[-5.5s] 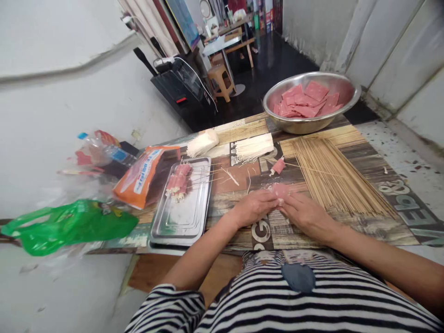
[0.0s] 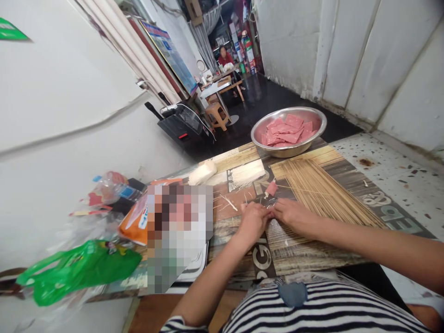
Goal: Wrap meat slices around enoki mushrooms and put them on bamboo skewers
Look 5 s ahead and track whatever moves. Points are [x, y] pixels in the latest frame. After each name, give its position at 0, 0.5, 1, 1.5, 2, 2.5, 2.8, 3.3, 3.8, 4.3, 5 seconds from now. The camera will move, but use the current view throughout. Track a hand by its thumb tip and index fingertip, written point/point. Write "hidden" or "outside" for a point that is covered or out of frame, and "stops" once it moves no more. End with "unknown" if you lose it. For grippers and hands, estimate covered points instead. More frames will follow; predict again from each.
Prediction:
bamboo skewer with meat and enoki roll: [271, 188] [271, 188] [271, 188] [271, 189] [291, 228] [294, 229] [294, 228] [289, 227] [282, 218] [278, 208] [285, 186]
pink meat slice wrapped around enoki: [269, 209] [269, 208] [268, 205] [273, 206] [273, 202] [275, 202] [275, 202] [275, 202] [274, 203] [274, 204] [280, 184]
left hand: [272, 213]/[273, 217] [272, 210]/[272, 215] [273, 211]/[273, 210] [274, 207]/[273, 209] [275, 204]/[274, 207] [277, 203]/[273, 210] [276, 203]/[273, 211] [277, 203]/[273, 210] [278, 205]/[276, 207] [279, 210]/[275, 208] [289, 191]/[282, 186]
right hand: [273, 215]/[274, 217] [273, 213]/[274, 216] [272, 205]/[276, 208] [279, 187]/[275, 191] [307, 228]/[300, 229] [308, 233]/[300, 231] [307, 233]/[300, 233] [302, 231]/[298, 232] [295, 222]/[292, 225] [288, 213]/[285, 217] [290, 182]/[292, 184]

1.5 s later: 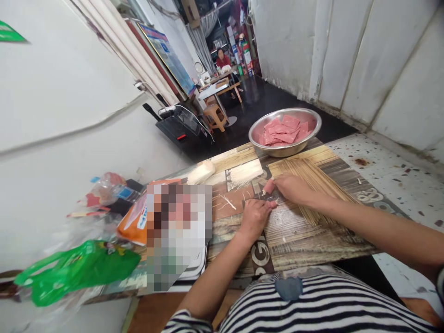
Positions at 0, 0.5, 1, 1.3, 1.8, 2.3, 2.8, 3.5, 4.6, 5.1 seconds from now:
bamboo skewer with meat and enoki roll: [268, 188] [288, 225] [291, 226] [291, 226] [286, 225] [279, 216] [275, 206] [282, 185] stops
pink meat slice wrapped around enoki: [271, 204] [271, 201] [272, 201] [272, 201] [273, 201] [272, 202] [271, 203] [278, 184] stops
left hand: [272, 206]/[271, 208] [273, 203]/[272, 206] [274, 202]/[271, 208] [274, 202]/[271, 210] [275, 202]/[271, 208] [276, 204]/[274, 206] [277, 208]/[273, 207] [286, 190]/[279, 185] [254, 203]/[258, 190] [254, 202]/[256, 189]
right hand: [277, 186]/[272, 190] [304, 225]/[297, 227] [305, 230]/[298, 229] [304, 230]/[297, 231] [299, 228]/[295, 230] [292, 219]/[289, 223] [285, 212]/[282, 215] [287, 181]/[289, 183] unknown

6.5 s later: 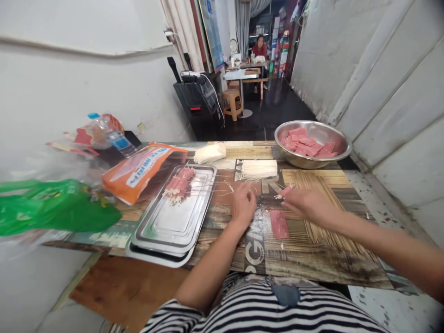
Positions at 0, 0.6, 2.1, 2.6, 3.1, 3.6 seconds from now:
small bunch of enoki mushrooms: hidden hidden [266, 174] [268, 182] [272, 187] [267, 186]
left hand: [251, 193]/[255, 184] [254, 195]/[258, 187] [258, 196]/[264, 189] [271, 185]/[276, 182] [273, 190]/[267, 196] [274, 188]/[271, 193]

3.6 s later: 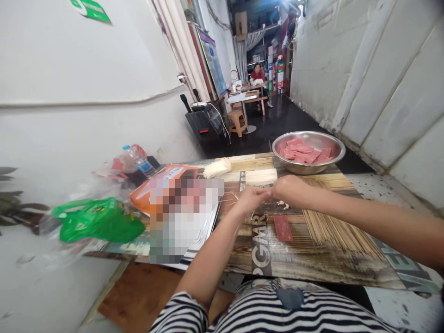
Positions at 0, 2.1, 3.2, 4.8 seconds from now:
small bunch of enoki mushrooms: [269, 192] [283, 232] [279, 230] hidden
left hand: [274, 193]/[273, 198] [281, 243]/[286, 242] [280, 232]/[284, 231] [280, 231]/[281, 232]
right hand: [274, 193]/[279, 197] [290, 243]/[287, 243] [288, 240]/[281, 235] unknown

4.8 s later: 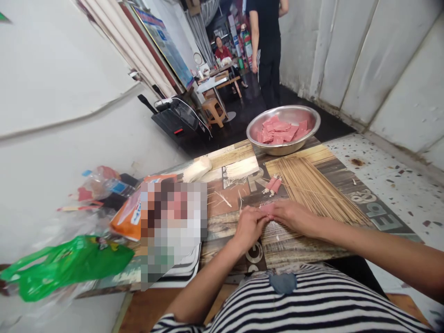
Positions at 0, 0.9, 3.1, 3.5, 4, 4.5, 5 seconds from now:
bamboo skewer with meat and enoki roll: [276, 186] [276, 186] [276, 186] [275, 186] [277, 185] [292, 219] [290, 226]
pink meat slice wrapped around enoki: [271, 183] [271, 183] [271, 183] [271, 182] [272, 183] [284, 214] [283, 219]
pink meat slice: [268, 209] [269, 208] [265, 204] [269, 203] stops
left hand: [272, 217]/[274, 218] [270, 217]/[272, 209] [269, 209]/[270, 206] [269, 207]/[270, 206] [270, 206]/[270, 206] [271, 202]/[270, 206] [272, 200]/[269, 208]

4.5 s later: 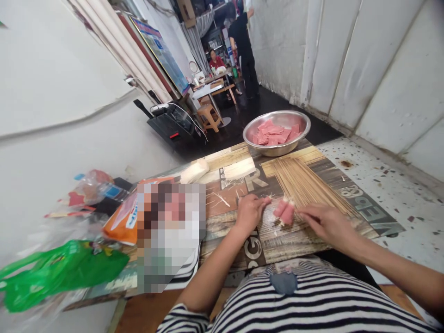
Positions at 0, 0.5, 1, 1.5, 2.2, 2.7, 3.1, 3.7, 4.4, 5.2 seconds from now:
bamboo skewer with meat and enoki roll: [288, 214] [286, 221] [287, 220] [283, 216] [275, 208] [264, 189] stops
pink meat slice wrapped around enoki: [280, 209] [279, 215] [280, 215] [276, 211] [270, 206] [260, 186] stops
pink meat slice: [266, 201] [265, 200] [266, 200] [266, 200] [265, 201] [254, 185] stops
single bamboo skewer: hidden hidden hidden hidden hidden hidden hidden [294, 163] [287, 206] [285, 205]
left hand: [268, 201]/[266, 206] [269, 199]/[266, 207] [270, 199]/[267, 207] [269, 199]/[265, 210] [274, 210]/[265, 201] [263, 194]/[256, 185] [266, 193]/[255, 183] [263, 197]/[260, 186] [259, 199]/[260, 189] [263, 197]/[262, 190]
right hand: [301, 214]/[296, 219] [299, 224]/[296, 228] [298, 223]/[295, 226] [294, 220]/[292, 225] [285, 212]/[283, 215] [279, 193]/[280, 198] [298, 179]/[300, 183] [298, 174]/[300, 177] [309, 214]/[305, 217] [305, 213]/[303, 217]

